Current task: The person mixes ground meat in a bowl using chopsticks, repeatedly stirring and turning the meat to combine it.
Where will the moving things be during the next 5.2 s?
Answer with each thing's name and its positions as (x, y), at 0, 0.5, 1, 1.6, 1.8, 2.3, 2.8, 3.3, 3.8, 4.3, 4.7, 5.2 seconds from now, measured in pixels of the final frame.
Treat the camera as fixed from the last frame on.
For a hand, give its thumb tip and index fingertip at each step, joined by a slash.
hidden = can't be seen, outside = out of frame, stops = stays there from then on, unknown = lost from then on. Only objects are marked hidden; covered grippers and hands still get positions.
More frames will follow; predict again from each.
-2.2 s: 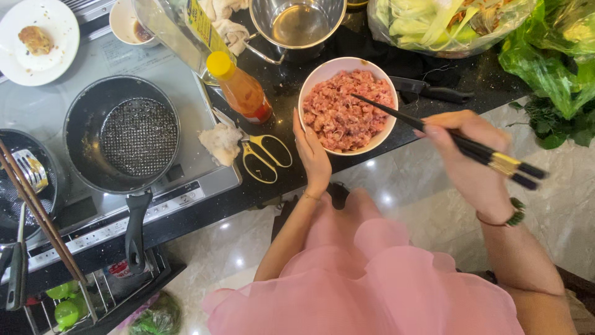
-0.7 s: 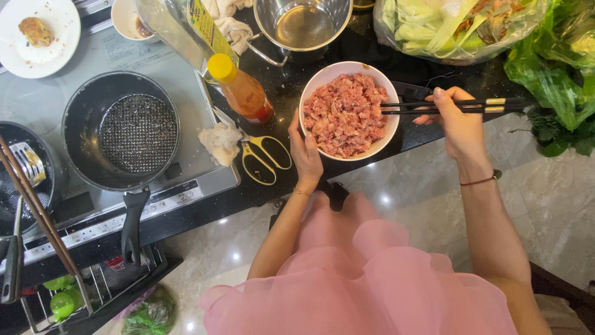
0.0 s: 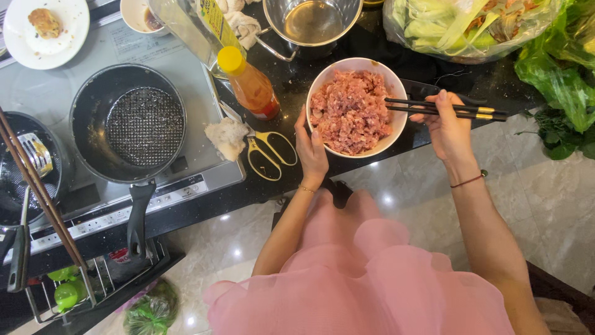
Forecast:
pair of black chopsticks with gold bands: (446, 109) (449, 117) (403, 168) (455, 120) (436, 114) (460, 181) (437, 139) (392, 142) (359, 148) (328, 138) (371, 93) (353, 137)
left hand: (314, 129)/(304, 108) (314, 128)/(304, 107) (315, 128)/(304, 107) (318, 128)/(306, 108) (328, 130)/(314, 107) (420, 171)/(422, 146) (369, 144)/(367, 120) (309, 151)/(294, 126) (297, 147)/(276, 124) (255, 152)/(231, 139) (281, 139)/(258, 123) (301, 131)/(280, 112)
right hand: (443, 81)/(426, 89) (428, 112)/(428, 113) (387, 176)/(388, 163) (441, 117)/(439, 120) (463, 106)/(461, 116) (433, 158)/(433, 162) (440, 135)/(440, 135) (386, 148)/(384, 145) (357, 156)/(354, 151) (312, 141)/(311, 137) (340, 95)/(347, 97) (333, 137)/(336, 130)

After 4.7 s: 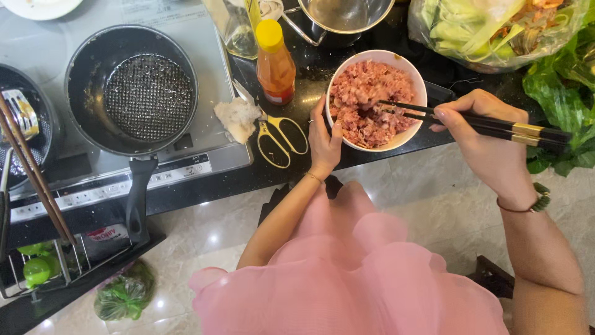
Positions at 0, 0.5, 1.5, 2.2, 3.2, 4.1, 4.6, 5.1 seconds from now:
pair of black chopsticks with gold bands: (474, 122) (423, 153) (431, 183) (451, 190) (495, 207) (474, 165) (455, 227) (452, 160)
left hand: (339, 122)/(322, 96) (360, 124)/(346, 97) (364, 138)/(358, 109) (362, 139)/(356, 110) (361, 141)/(356, 112) stops
right hand: (442, 110)/(445, 115) (402, 144)/(408, 140) (406, 175)/(411, 169) (427, 178)/(432, 172) (465, 184)/(468, 182) (469, 146)/(452, 152) (442, 214)/(443, 207) (445, 143)/(443, 145)

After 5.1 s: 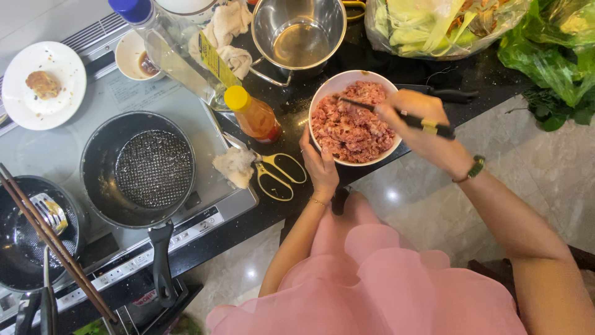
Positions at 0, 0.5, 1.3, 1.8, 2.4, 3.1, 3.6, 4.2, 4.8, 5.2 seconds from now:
pair of black chopsticks with gold bands: (397, 115) (463, 144) (448, 92) (431, 101) (441, 129) (433, 163) (434, 113) (414, 139) (434, 119) (398, 118)
right hand: (380, 107)/(382, 108) (433, 132)/(430, 132) (440, 74)/(428, 87) (436, 82)/(421, 96) (431, 117)/(422, 124) (414, 164)/(412, 157) (405, 113)/(407, 111) (383, 132)/(385, 135) (406, 114)/(406, 115) (371, 108)/(372, 115)

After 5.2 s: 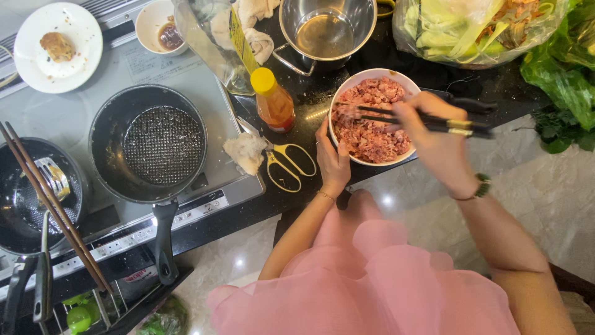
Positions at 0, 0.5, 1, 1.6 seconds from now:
pair of black chopsticks with gold bands: (424, 121) (472, 129) (465, 143) (465, 140)
right hand: (398, 108)/(397, 116) (445, 118)/(443, 121) (449, 132)/(441, 131) (473, 129)/(467, 130)

